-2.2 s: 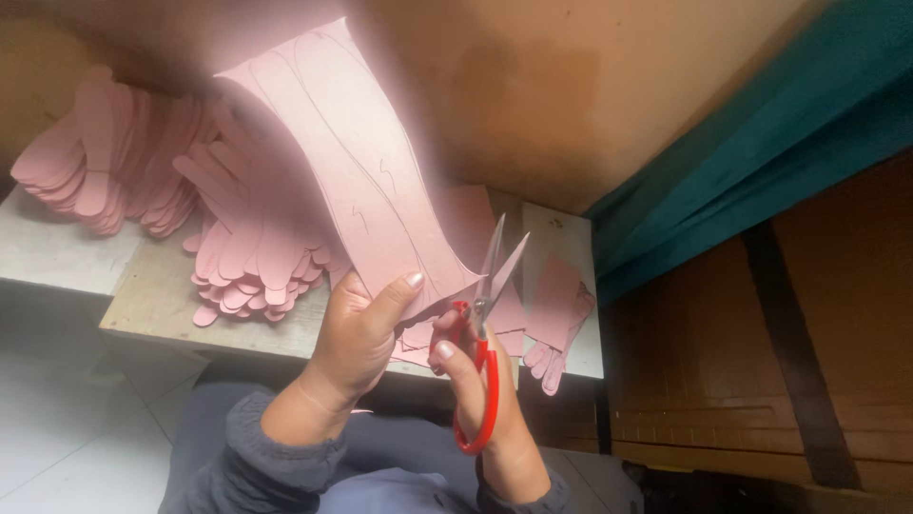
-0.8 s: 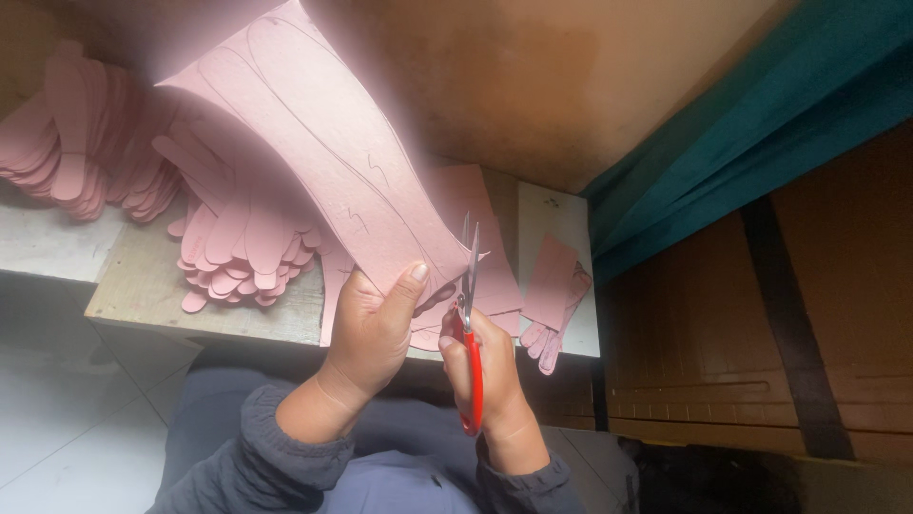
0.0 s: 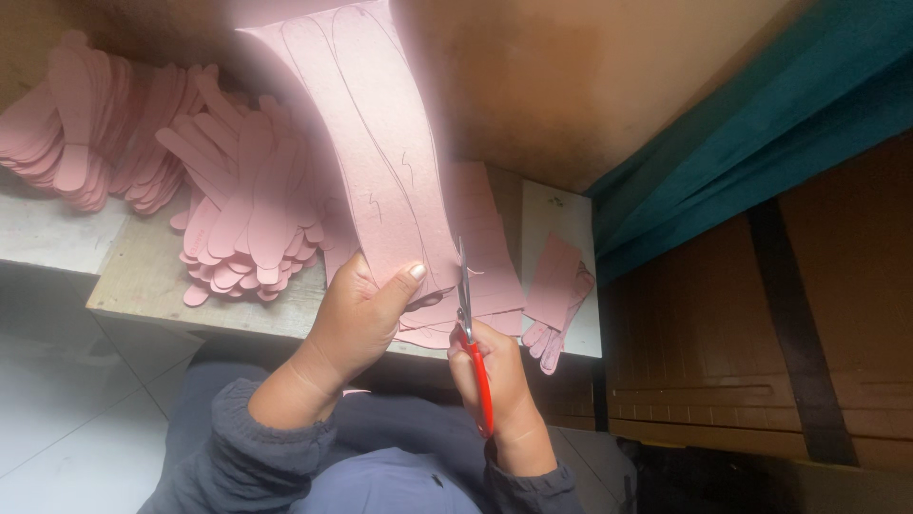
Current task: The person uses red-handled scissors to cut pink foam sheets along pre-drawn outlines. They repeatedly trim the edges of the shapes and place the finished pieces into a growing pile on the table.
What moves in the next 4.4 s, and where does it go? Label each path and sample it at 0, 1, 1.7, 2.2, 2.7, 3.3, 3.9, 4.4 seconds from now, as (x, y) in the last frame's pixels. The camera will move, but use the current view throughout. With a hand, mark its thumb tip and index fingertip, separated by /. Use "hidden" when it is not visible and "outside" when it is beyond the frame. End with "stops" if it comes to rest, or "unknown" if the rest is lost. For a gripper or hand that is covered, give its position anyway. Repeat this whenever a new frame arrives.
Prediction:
red-handled scissors: (468, 331) (466, 337) (463, 336) (465, 335) (462, 335) (456, 366) (448, 363) (457, 363)
pink foam sheet with drawn outlines: (374, 157) (407, 179) (420, 191) (420, 197) (413, 206) (384, 244) (377, 239) (396, 257)
left hand: (418, 268)/(438, 250) (423, 284)/(442, 266) (424, 289)/(446, 276) (428, 291)/(448, 277) (420, 292)/(441, 281) (399, 270)/(413, 248) (390, 263)/(400, 244) (404, 278)/(419, 262)
right hand: (456, 349)/(455, 355) (451, 355)/(451, 362) (447, 355)/(442, 361) (450, 352)/(447, 362) (449, 356)/(444, 361) (437, 384)/(433, 389) (433, 379)/(433, 390) (435, 376)/(423, 379)

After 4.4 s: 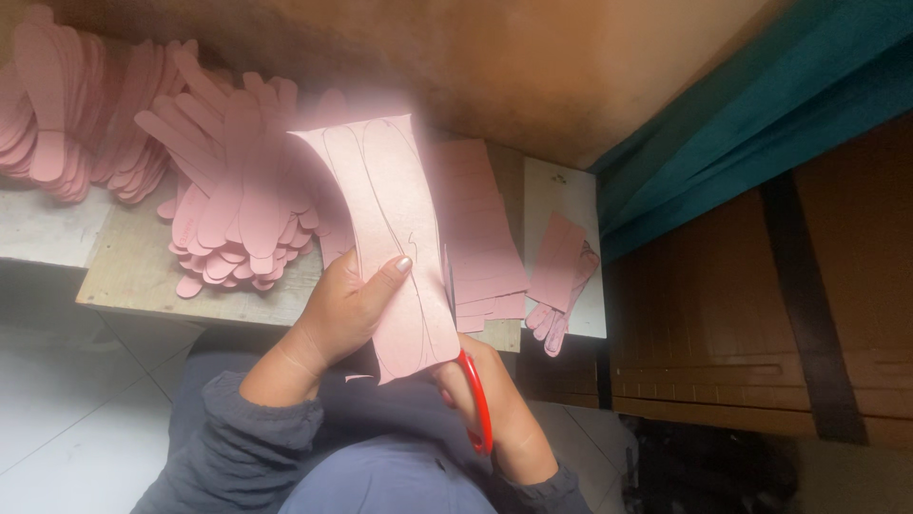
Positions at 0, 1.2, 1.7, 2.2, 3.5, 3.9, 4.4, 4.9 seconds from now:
red-handled scissors: (461, 348) (468, 350) (467, 363) (482, 351) (480, 333) (485, 335) (485, 330) (491, 320)
pink foam sheet with drawn outlines: (395, 243) (401, 256) (400, 257) (422, 271) (430, 284) (440, 297) (440, 302) (424, 340)
left hand: (404, 264)/(419, 247) (411, 272)/(427, 255) (414, 273)/(432, 255) (433, 287)/(450, 271) (438, 294)/(455, 276) (445, 310)/(465, 303) (446, 313)/(467, 304) (426, 316)/(445, 296)
right hand: (439, 362)/(427, 365) (440, 351)/(428, 355) (431, 352)/(424, 342) (451, 344)/(434, 339) (452, 337)/(439, 333) (453, 333)/(440, 326) (458, 334)/(446, 327) (452, 343)/(442, 314)

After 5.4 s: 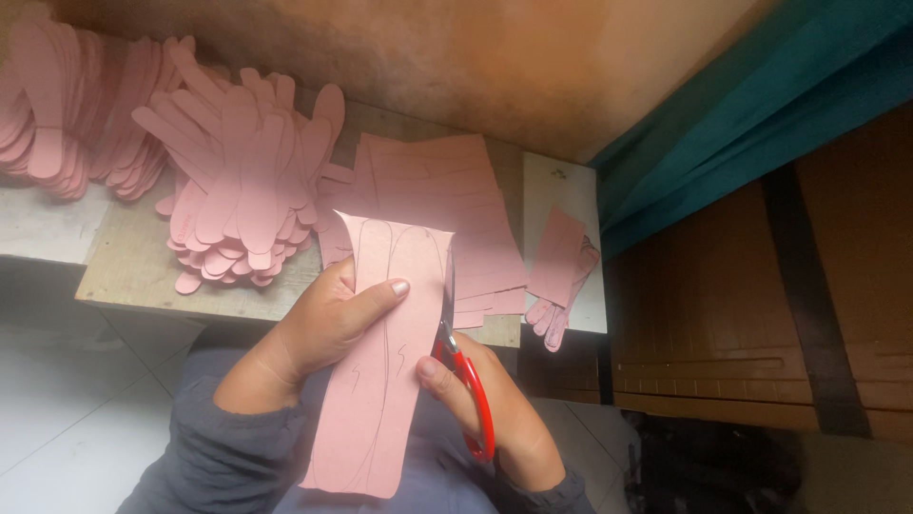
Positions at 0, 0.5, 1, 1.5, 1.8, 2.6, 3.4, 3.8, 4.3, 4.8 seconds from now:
pink foam sheet with drawn outlines: (382, 350) (390, 356) (392, 356) (391, 360) (395, 369) (393, 371) (382, 366) (385, 361) (383, 364) (392, 380)
left hand: (400, 285)/(422, 272) (403, 290)/(424, 278) (402, 288)/(420, 271) (400, 292)/(423, 279) (408, 300)/(431, 283) (407, 302)/(429, 289) (397, 296)/(422, 280) (401, 295)/(418, 280) (396, 296)/(416, 281) (411, 308)/(433, 292)
right hand: (426, 366)/(414, 361) (428, 363)/(418, 344) (441, 355)/(427, 355) (441, 363)/(428, 366) (435, 373)/(407, 338) (440, 353)/(432, 367) (438, 373)/(421, 353) (437, 368)/(430, 365) (436, 360)/(426, 361) (452, 368)/(439, 371)

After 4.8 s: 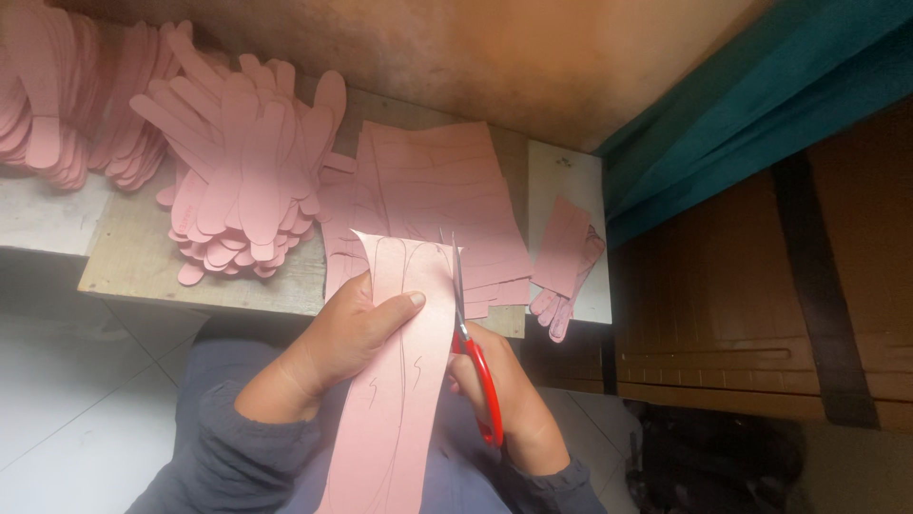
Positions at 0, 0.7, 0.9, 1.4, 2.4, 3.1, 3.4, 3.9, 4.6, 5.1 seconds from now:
red-handled scissors: (465, 337) (464, 336) (468, 337) (473, 337) (505, 307) (502, 283) (458, 310) (448, 314) (448, 306) (448, 319)
pink foam sheet with drawn outlines: (397, 371) (387, 378) (390, 382) (382, 387) (372, 394) (320, 239) (309, 243) (309, 277) (312, 292) (299, 229)
left hand: (416, 300)/(437, 283) (414, 307)/(437, 297) (421, 314)/(442, 306) (419, 321)/(443, 312) (419, 335)/(445, 324) (413, 265)/(433, 248) (407, 262)/(428, 257) (408, 269)/(435, 287) (406, 276)/(435, 299) (397, 258)/(423, 249)
right hand: (456, 359)/(444, 362) (453, 357)/(443, 363) (459, 357)/(451, 363) (464, 359)/(445, 351) (485, 327)/(469, 322) (456, 284)/(464, 273) (428, 321)/(419, 320) (427, 319)/(416, 334) (441, 308)/(419, 340) (423, 330)/(419, 337)

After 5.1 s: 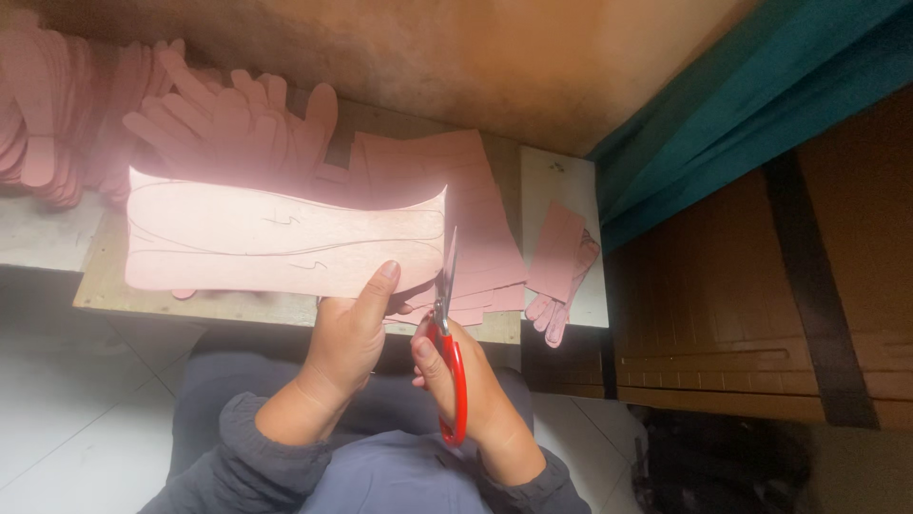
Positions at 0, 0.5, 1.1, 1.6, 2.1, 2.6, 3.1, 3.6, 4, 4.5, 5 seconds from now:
red-handled scissors: (442, 327) (448, 324) (440, 336) (444, 330) (447, 337) (444, 344) (429, 346) (444, 349) stops
pink foam sheet with drawn outlines: (290, 240) (292, 278) (289, 209) (290, 222) (294, 208) (297, 198) (309, 175) (354, 179) (351, 177) (368, 184) (391, 198)
left hand: (388, 267)/(415, 257) (396, 280)/(425, 295) (379, 270)/(405, 263) (391, 271)/(411, 253) (386, 270)/(406, 261) (378, 274)/(401, 269) (358, 245)/(373, 225) (390, 260)/(400, 242) (385, 257)/(395, 238) (391, 264)/(406, 251) (401, 275)/(416, 263)
right hand: (417, 339)/(414, 346) (435, 330)/(419, 342) (425, 350)/(417, 358) (427, 342)/(419, 352) (433, 340)/(437, 367) (428, 353)/(440, 371) (408, 349)/(417, 369) (426, 350)/(426, 372) (427, 349)/(435, 375) (422, 360)/(440, 376) (429, 354)/(445, 384)

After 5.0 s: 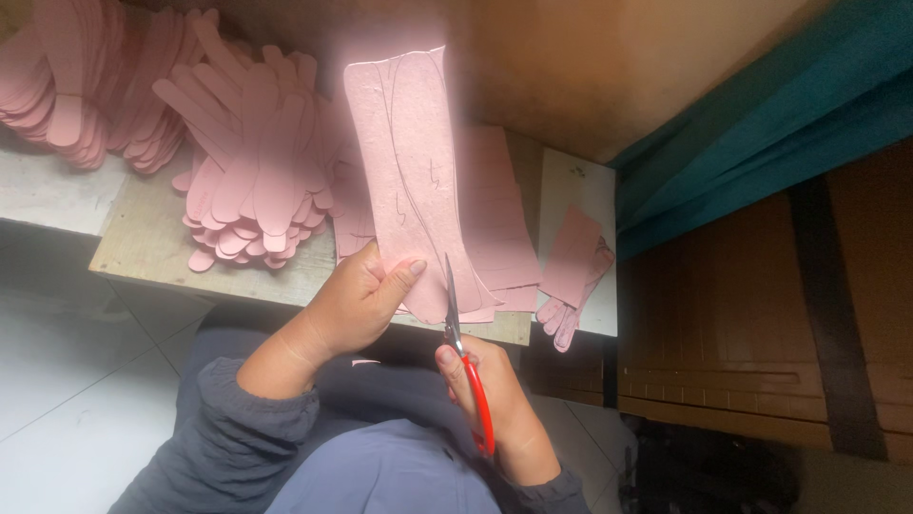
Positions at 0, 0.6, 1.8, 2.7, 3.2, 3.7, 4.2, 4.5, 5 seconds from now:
red-handled scissors: (458, 347) (442, 340) (426, 345) (436, 342) (436, 339) (438, 345) (442, 340) (441, 338) (428, 333)
pink foam sheet with drawn outlines: (415, 188) (398, 182) (428, 213) (420, 212) (414, 212) (436, 228) (430, 226) stops
left hand: (419, 266)/(434, 256) (386, 223)/(395, 226) (401, 228)/(384, 254) (402, 232)/(386, 255) (397, 232)/(386, 252) (413, 246)/(402, 261) (410, 245)/(407, 254) (408, 243)/(406, 252) (405, 242)/(391, 256)
right hand: (439, 348)/(451, 379) (423, 346)/(436, 372) (427, 342)/(401, 372) (423, 339)/(424, 378) (420, 339)/(430, 378) (429, 338)/(417, 379) (431, 337)/(431, 378) (429, 336)/(432, 376) (428, 328)/(412, 377)

